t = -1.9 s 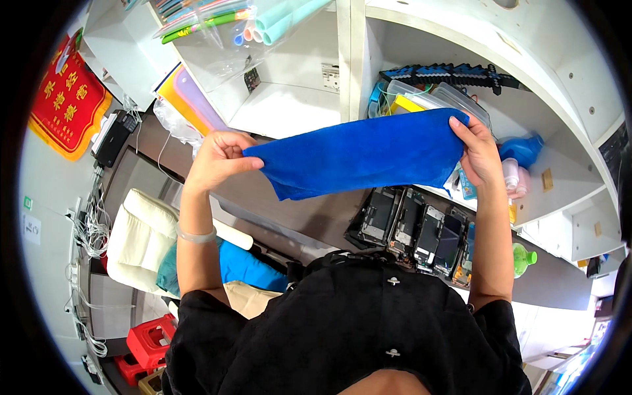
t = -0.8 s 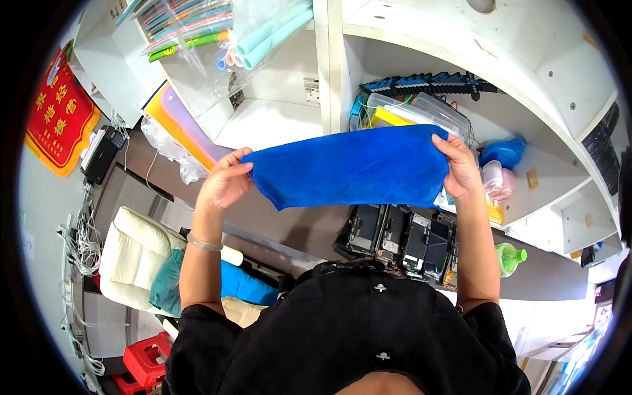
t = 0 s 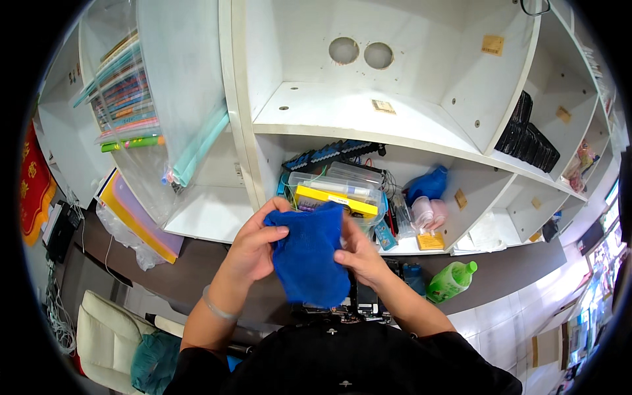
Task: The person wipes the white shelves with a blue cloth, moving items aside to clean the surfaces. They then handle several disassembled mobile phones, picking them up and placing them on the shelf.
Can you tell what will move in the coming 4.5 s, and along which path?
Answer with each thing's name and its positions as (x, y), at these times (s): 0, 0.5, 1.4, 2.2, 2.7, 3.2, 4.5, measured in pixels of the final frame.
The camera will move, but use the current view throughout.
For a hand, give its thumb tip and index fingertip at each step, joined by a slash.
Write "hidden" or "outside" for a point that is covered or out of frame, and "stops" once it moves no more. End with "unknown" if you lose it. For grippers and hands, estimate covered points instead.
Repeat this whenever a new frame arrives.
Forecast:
blue cleaning cloth: (309, 252) (342, 236) (384, 206) (439, 117) (365, 96) (297, 100) outside
left hand: (287, 228)/(284, 209) (323, 241)/(314, 201) (364, 189)/(367, 185) (312, 94)/(302, 98) (291, 109)/(279, 111) (241, 121)/(235, 108) (266, 157)/(254, 125)
right hand: (333, 251)/(329, 224) (369, 231)/(366, 203) (440, 226)/(401, 197) (442, 106)/(442, 104) (365, 85)/(363, 82) (284, 94)/(273, 90) outside

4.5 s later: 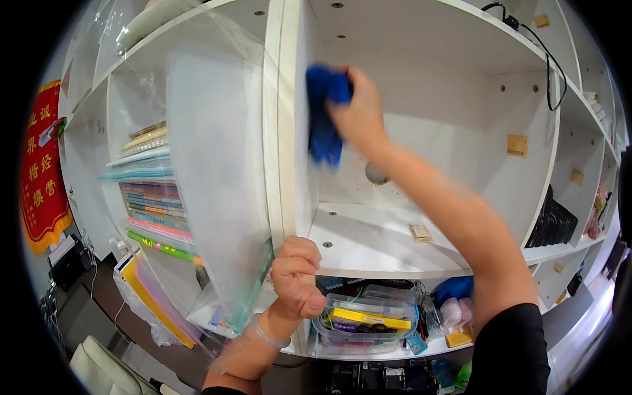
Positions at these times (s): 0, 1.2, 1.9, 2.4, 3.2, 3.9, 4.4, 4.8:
blue cleaning cloth: (325, 111) (332, 113) (373, 83) (361, 153) (427, 122) (444, 164) (466, 143) (460, 160)
left hand: (326, 308)/(309, 268) (336, 300)/(321, 267) (368, 271)/(343, 273) (377, 252)/(351, 264) stops
right hand: (333, 98)/(336, 75) (346, 105)/(344, 87) (381, 90)/(370, 68) (380, 140)/(362, 136) (436, 136)/(422, 121) (460, 170)/(445, 156) (476, 149)/(468, 130) (469, 172)/(455, 153)

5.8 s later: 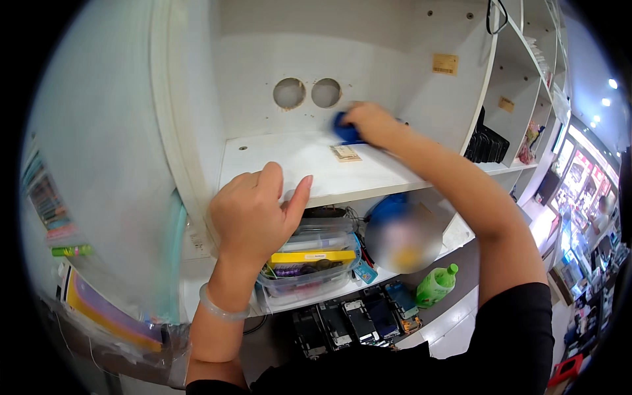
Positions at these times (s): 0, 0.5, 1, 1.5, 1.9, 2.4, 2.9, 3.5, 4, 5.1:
blue cleaning cloth: (348, 127) (370, 129) (411, 126) (382, 131) outside outside (205, 147) (193, 107) (223, 207) outside
left hand: (304, 181)/(274, 199) (300, 178)/(274, 196) (295, 180)/(267, 199) (301, 186)/(281, 195) (270, 234)/(240, 215) (273, 234)/(228, 214) (260, 266)/(221, 245) (254, 268)/(214, 251) (258, 266)/(216, 248) (268, 265)/(220, 244)
right hand: (357, 125)/(348, 123) (383, 119)/(370, 116) (416, 114)/(417, 113) (390, 127)/(368, 112) outside outside (223, 122)/(198, 109) (215, 141)/(195, 114) (228, 206)/(207, 185) outside

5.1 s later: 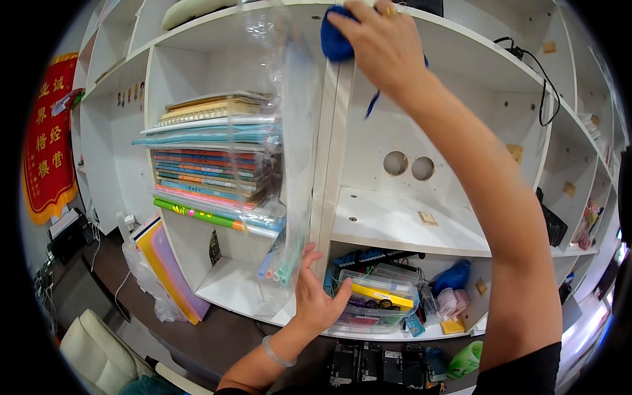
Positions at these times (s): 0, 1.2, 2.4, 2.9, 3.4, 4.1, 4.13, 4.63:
blue cleaning cloth: (340, 35) (320, 67) (332, 281) (310, 288) (313, 270) (387, 243) (400, 245) (329, 246)
left hand: (341, 283)/(316, 254) (338, 288)/(312, 262) (288, 296)/(284, 284) (306, 303)/(295, 284) (330, 300)/(304, 266) (395, 279)/(374, 233) (409, 280)/(393, 234) (380, 315)/(350, 263)
right hand: (350, 50)/(340, 42) (339, 62)/(325, 41) (322, 294)/(310, 277) (315, 298)/(309, 275) (304, 295)/(304, 276) (363, 261)/(373, 237) (374, 262)/(385, 238) (315, 265)/(315, 237)

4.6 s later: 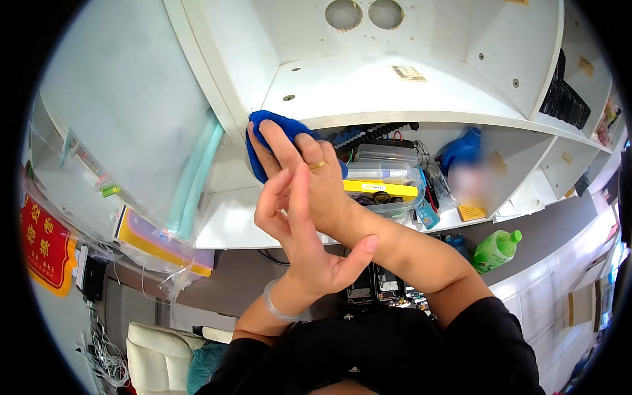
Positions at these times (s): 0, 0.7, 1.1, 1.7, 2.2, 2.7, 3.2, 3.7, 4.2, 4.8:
blue cleaning cloth: (283, 143) (365, 152) (316, 158) (341, 149) (513, 180) (490, 216) (531, 184) (565, 26) hidden hidden
left hand: (370, 237)/(297, 169) (319, 204)/(256, 158) (321, 204)/(261, 156) (325, 211)/(266, 165) (413, 235)/(397, 176) (488, 209)/(483, 174) (491, 228)/(495, 177) (475, 100)/(469, 79) (485, 109)/(471, 79) (488, 115)/(471, 79)
right hand: (274, 174)/(258, 139) (374, 168)/(356, 132) (334, 173)/(311, 141) (361, 161)/(334, 129) (520, 178)/(539, 146) (506, 201)/(508, 175) (536, 171)/(546, 153) unknown

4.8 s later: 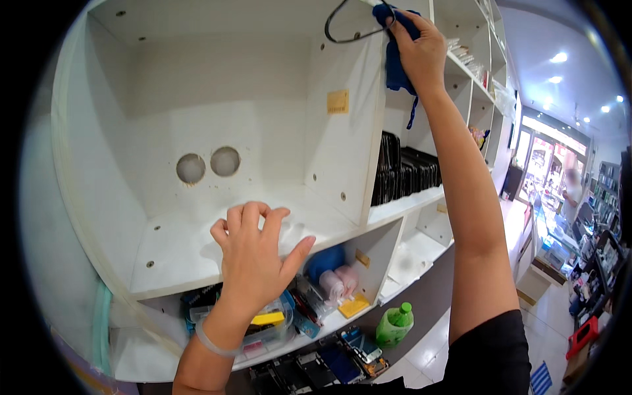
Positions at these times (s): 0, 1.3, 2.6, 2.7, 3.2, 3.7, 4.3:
blue cleaning cloth: (399, 49) (377, 217) (387, 236) (360, 243) (441, 203) (437, 205) (408, 225)
left hand: (305, 244)/(283, 217) (307, 238)/(284, 213) (296, 230)/(273, 210) (287, 230)/(268, 210) (281, 226)/(260, 207) (279, 223)/(260, 204) (270, 228)/(249, 206)
right hand: (390, 22)/(396, 17) (375, 219)/(372, 204) (383, 226)/(389, 216) (352, 239)/(361, 226) (449, 185)/(451, 189) (450, 190)/(450, 194) (410, 212)/(415, 208)

